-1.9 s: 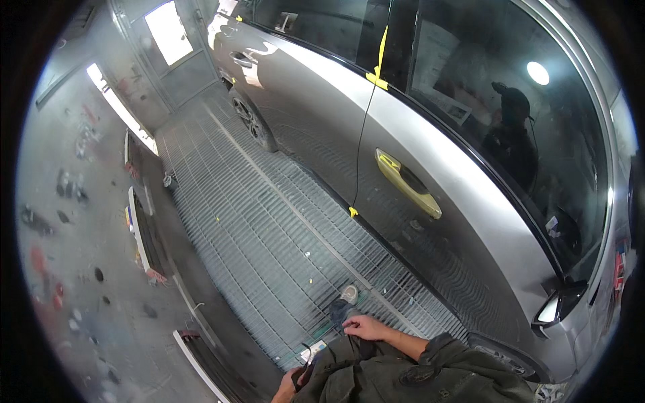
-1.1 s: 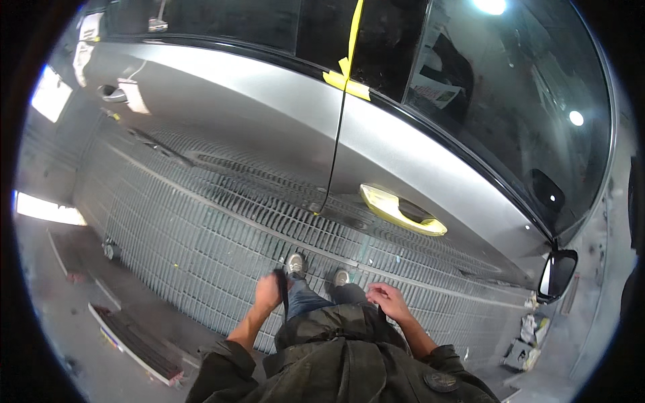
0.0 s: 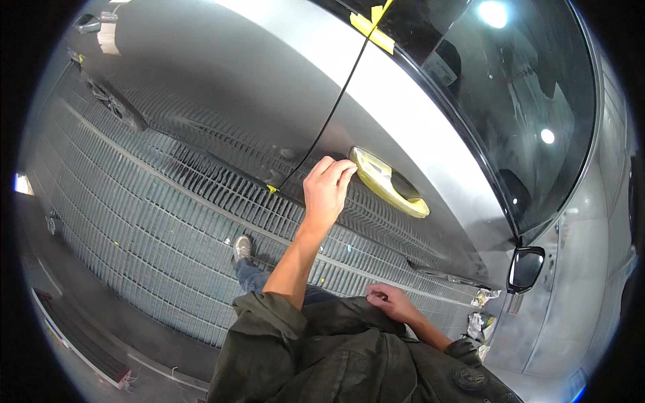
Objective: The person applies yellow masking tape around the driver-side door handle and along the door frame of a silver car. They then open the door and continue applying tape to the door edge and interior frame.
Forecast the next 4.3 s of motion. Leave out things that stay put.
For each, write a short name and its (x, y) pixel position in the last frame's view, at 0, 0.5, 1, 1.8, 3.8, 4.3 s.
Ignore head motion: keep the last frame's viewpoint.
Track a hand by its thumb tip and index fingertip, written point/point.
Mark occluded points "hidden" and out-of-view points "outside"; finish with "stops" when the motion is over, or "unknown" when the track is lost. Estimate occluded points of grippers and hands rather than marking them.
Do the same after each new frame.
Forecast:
yellow masking tape bunch: (386, 184) (386, 184) (386, 185) (358, 169) (371, 215) (380, 229)
left hand: (353, 170)/(351, 165) (351, 169)/(349, 163) (354, 167)/(350, 165) (349, 190)/(342, 182) (382, 234)/(374, 231) (396, 233)/(393, 235)
right hand: (369, 298)/(367, 289) (370, 298)/(367, 290) (365, 299)/(362, 290) (372, 300)/(370, 292) (382, 228)/(379, 228) (395, 252)/(393, 252)

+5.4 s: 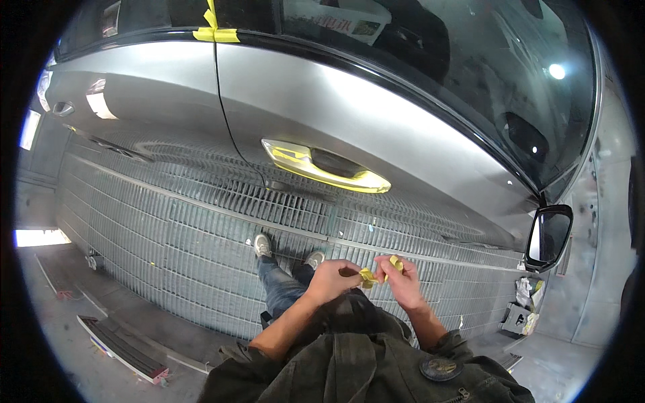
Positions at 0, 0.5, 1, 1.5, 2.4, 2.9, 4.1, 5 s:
yellow masking tape bunch: (379, 272) (357, 272) (356, 279) (343, 284) (346, 287) (344, 286) (390, 245) (407, 290)
left hand: (361, 280)/(359, 273) (345, 275)/(343, 267) (304, 246)/(304, 241) (282, 162)/(277, 156) (280, 161)/(280, 160) (278, 161)/(278, 162) (381, 254)/(378, 247) (372, 284)/(374, 282)
right hand: (381, 267)/(374, 260) (370, 260)/(351, 254) (354, 262)/(359, 251) (338, 268)/(340, 257) (340, 272)/(340, 263) (340, 270)/(339, 261) (373, 225)/(371, 228) (408, 275)/(406, 264)

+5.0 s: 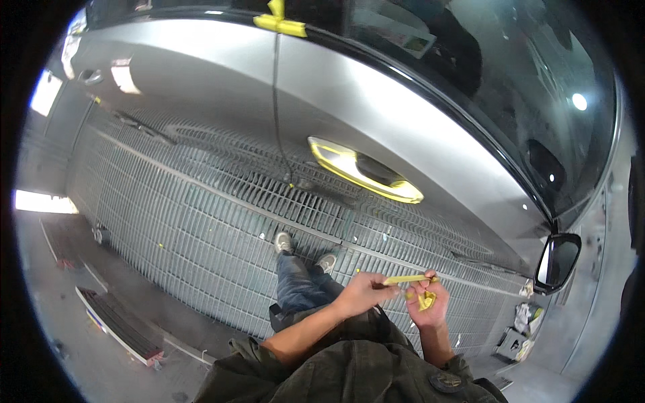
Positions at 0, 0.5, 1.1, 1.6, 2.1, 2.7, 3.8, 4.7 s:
yellow masking tape bunch: (425, 299) (411, 296) (384, 298) (375, 296) (373, 295) (372, 299) (381, 269) (435, 284)
left hand: (394, 290)/(395, 289) (323, 167)/(319, 160) (328, 161)/(323, 154) (324, 152)/(319, 146) (323, 153)/(320, 146) (322, 154)/(318, 148) (351, 257)/(350, 246) (410, 302)/(411, 294)
right hand: (428, 285)/(428, 274) (419, 281)/(403, 286) (383, 278)/(379, 289) (371, 280)/(368, 289) (368, 279)/(366, 290) (368, 280)/(367, 290) (380, 248)/(374, 248) (428, 265)/(426, 268)

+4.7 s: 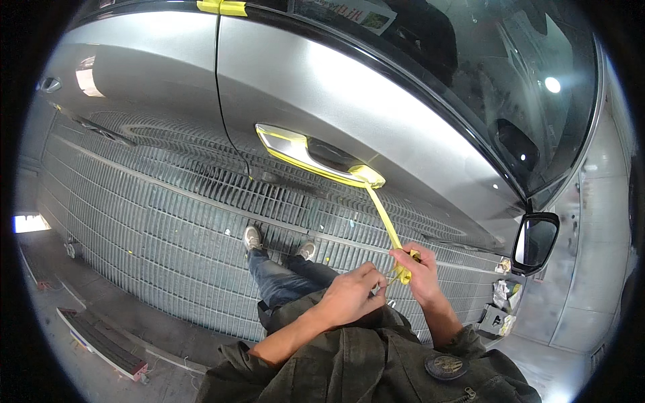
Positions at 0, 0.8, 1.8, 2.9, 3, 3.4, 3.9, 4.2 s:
yellow masking tape bunch: (404, 272) (405, 301) (378, 303) (373, 288) (372, 287) (359, 292) (351, 297) (352, 297)
left hand: (379, 293)/(379, 285) (369, 195)/(368, 184) (307, 169)/(303, 170) (292, 207)/(294, 202) (278, 179)/(278, 173) (275, 145)/(270, 137) stops
right hand: (395, 253)/(393, 256) (398, 293)/(393, 286) (366, 303)/(360, 288) (372, 283)/(364, 272) (371, 283)/(363, 273) (354, 289)/(349, 280) (344, 293)/(340, 284) (345, 293)/(342, 284)

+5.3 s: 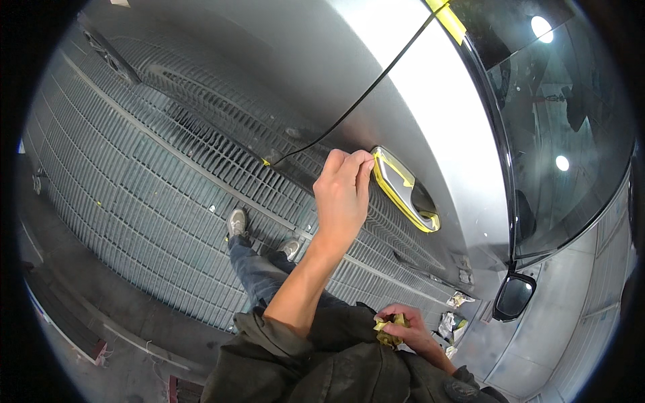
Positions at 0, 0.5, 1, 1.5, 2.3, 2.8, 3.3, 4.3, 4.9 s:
yellow masking tape bunch: (389, 328) (390, 329) (396, 320) (413, 297) (417, 329) (417, 317) (401, 318) (392, 307) (390, 315)
long yellow masking tape strip: (396, 197) (398, 201) (388, 209) (399, 261) hidden hidden hidden hidden hidden
left hand: (371, 162)/(370, 155) (370, 164)/(367, 158) (374, 247)/(374, 239) (391, 322)/(395, 314) (401, 312)/(402, 305) (408, 313)/(407, 307) (415, 252)/(409, 245) (407, 216)/(404, 208) (403, 214)/(396, 208)
right hand: (384, 327)/(377, 319) (385, 326)/(377, 320) (391, 316)/(385, 305) (417, 287)/(403, 261) (417, 325)/(415, 315) (419, 313)/(423, 295) (404, 312)/(401, 305) (395, 295)/(390, 294) (391, 306)/(388, 303)

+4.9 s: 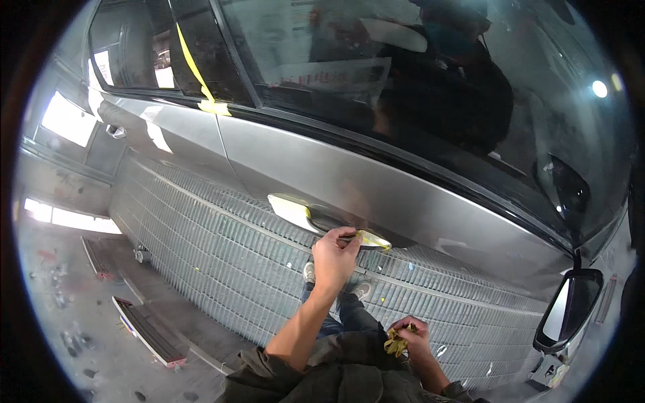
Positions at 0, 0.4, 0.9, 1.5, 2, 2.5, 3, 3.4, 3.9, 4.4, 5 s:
yellow masking tape bunch: (396, 343) (394, 348) (396, 348) (364, 298) (343, 286) (304, 297) (315, 321) (354, 317) (355, 325) (391, 338) (370, 343)
short yellow masking tape strip: (372, 240) (374, 239) (389, 261) (355, 266) (349, 259) (313, 251) (294, 290) hidden hidden hidden hidden
left hand: (357, 236)/(354, 232) (361, 233)/(360, 231) (384, 281)/(382, 277) (341, 285)/(339, 282) (325, 285)/(326, 280) (292, 299)/(292, 295) (294, 305)/(295, 299) (343, 328)/(339, 309) (344, 332)/(339, 324) (355, 318)/(353, 303) (367, 244)/(363, 245)
right hand: (399, 333)/(394, 330) (398, 339)/(394, 335) (398, 337)/(395, 333) (369, 287)/(366, 267) (350, 281)/(369, 257) (308, 293)/(314, 266) (321, 315)/(315, 307) (361, 309)/(353, 305) (369, 326)/(362, 313) (391, 320)/(390, 315) (365, 325)/(364, 320)

